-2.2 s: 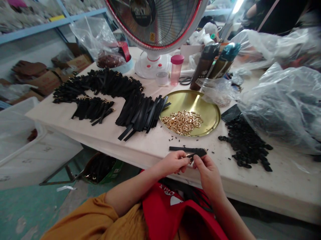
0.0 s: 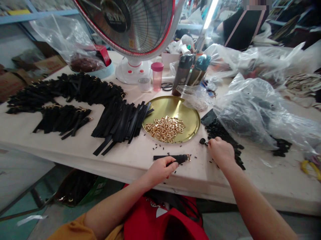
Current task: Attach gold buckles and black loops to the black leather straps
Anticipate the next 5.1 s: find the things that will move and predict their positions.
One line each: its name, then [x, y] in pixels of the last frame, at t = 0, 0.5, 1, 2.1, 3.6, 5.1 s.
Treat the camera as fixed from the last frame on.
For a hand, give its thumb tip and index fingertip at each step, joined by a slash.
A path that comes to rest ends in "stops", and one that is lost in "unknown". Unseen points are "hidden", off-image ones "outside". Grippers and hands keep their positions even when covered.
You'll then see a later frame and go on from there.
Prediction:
black leather strap with gold buckle: [177, 161] [174, 167] [173, 165] [176, 173] [175, 179] [174, 188]
small black loop: [207, 144] [206, 144] [180, 164] [174, 174] [178, 177] [177, 187]
left hand: [177, 165]/[176, 169] [175, 172]/[175, 174] [173, 169]/[174, 174] [169, 178]/[169, 180] [174, 187]/[175, 180] [174, 193]/[171, 203]
right hand: [209, 144]/[211, 146] [206, 146]/[207, 147] [183, 161]/[181, 162] [175, 171]/[174, 169] [181, 173]/[183, 170] [180, 184]/[175, 180]

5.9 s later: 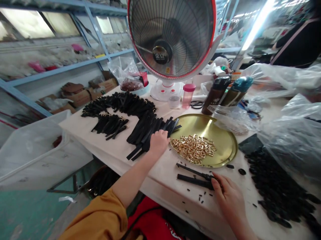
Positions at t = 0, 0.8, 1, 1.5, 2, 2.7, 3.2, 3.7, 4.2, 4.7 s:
black leather strap: hidden [166, 130] [182, 144] [196, 190] [200, 196] [199, 195] [201, 185] [192, 167] [187, 169] [184, 177]
small black loop: hidden hidden hidden [240, 169] [236, 185] [210, 197] hidden hidden hidden hidden
gold buckle: hidden hidden hidden hidden hidden hidden hidden hidden [205, 156] [196, 177]
left hand: [171, 141]/[168, 137] [164, 137]/[162, 135] [173, 149]/[173, 146] [203, 189]/[207, 186] [208, 194]/[212, 192] [206, 199]/[203, 205] [201, 188]/[204, 179] [192, 169]/[193, 176] [193, 171]/[194, 175] [195, 180]/[193, 180]
right hand: [213, 181]/[213, 174] [215, 182]/[214, 176] [226, 182]/[223, 176] [242, 171]/[240, 168] [231, 185]/[234, 189] [213, 197]/[211, 192] [202, 190]/[199, 190] [202, 151]/[203, 156] [207, 158]/[208, 160] [198, 186]/[197, 170]

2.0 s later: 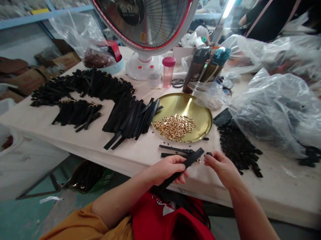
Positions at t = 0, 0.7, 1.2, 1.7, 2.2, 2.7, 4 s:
black leather strap: [180, 171] [179, 170] [181, 161] [172, 146] [168, 149] [165, 157] [178, 160]
small black loop: [209, 155] [188, 169] hidden hidden hidden hidden hidden
gold buckle: hidden hidden hidden hidden [185, 134] [176, 155] [182, 159]
left hand: [186, 168]/[190, 165] [184, 173]/[183, 177] [180, 165]/[183, 155] [172, 149]/[174, 155] [173, 151]/[174, 153] [175, 158]/[173, 158] [177, 164]/[179, 164]
right hand: [205, 156]/[207, 158] [191, 169]/[189, 164] [181, 166]/[179, 166] [182, 131]/[182, 134] [186, 136]/[187, 137] [177, 163]/[177, 149] [184, 160]/[182, 157]

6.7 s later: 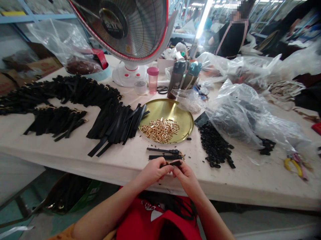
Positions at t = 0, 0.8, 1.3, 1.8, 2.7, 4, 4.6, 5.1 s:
black leather strap: [172, 165] [171, 157] [164, 162] [165, 160] [164, 162] [167, 167] [167, 172] [166, 168]
small black loop: [189, 139] [189, 139] [189, 139] [190, 137] [191, 149] hidden hidden hidden
small black loop: hidden hidden hidden hidden hidden hidden [202, 149] [205, 142]
left hand: [173, 168]/[167, 169] [172, 161]/[171, 167] [163, 165]/[163, 172] [164, 163]/[164, 169] [166, 165]/[165, 170] [167, 169]/[165, 176] [167, 174]/[164, 182] [166, 171]/[164, 179]
right hand: [172, 167]/[171, 168] [188, 155]/[184, 154] [187, 154]/[183, 151] [191, 139]/[190, 137] [205, 140]/[206, 136] [212, 159]/[211, 154] [202, 148]/[202, 148] [206, 147]/[203, 143]

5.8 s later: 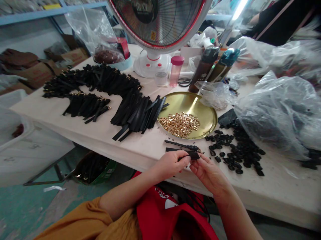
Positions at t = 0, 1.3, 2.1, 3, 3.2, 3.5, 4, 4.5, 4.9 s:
black leather strap: [190, 156] [187, 164] [187, 164] [188, 177] [185, 175] [184, 171] [185, 176] [185, 175] [189, 174]
gold buckle: hidden hidden hidden [190, 174] [193, 173] [198, 169] [198, 176] [198, 176] [202, 174]
small black loop: [196, 155] [192, 163] [190, 164] hidden hidden hidden [183, 176] [186, 176] [189, 174]
left hand: [189, 159]/[192, 163] [184, 167]/[183, 172] [184, 170]/[188, 162] [187, 178]/[185, 174] [184, 179]/[181, 175] [189, 180]/[185, 172] [184, 180]/[184, 177] [184, 181]/[188, 177] [189, 178]/[187, 180]
right hand: [196, 158]/[195, 154] [194, 164]/[195, 164] [193, 161]/[190, 163] [190, 176]/[184, 175] [194, 173]/[189, 173] [189, 168]/[191, 165] [187, 174]/[188, 173] [189, 172]/[190, 172] [193, 170]/[193, 171]

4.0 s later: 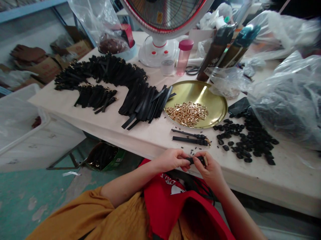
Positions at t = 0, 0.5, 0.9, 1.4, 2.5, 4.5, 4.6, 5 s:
gold buckle: [205, 161] [205, 161] [210, 160] [208, 162] [210, 165] hidden hidden hidden
left hand: [191, 164]/[191, 162] [191, 165]/[195, 162] [196, 163]/[194, 165] [194, 165]/[190, 169] [196, 169]/[195, 172] [104, 102]/[102, 96] [111, 99]/[110, 95] [152, 99]/[149, 98]
right hand: [194, 159]/[195, 159] [196, 158]/[197, 158] [200, 155]/[200, 157] [196, 161]/[198, 160] [200, 161]/[197, 162] unknown

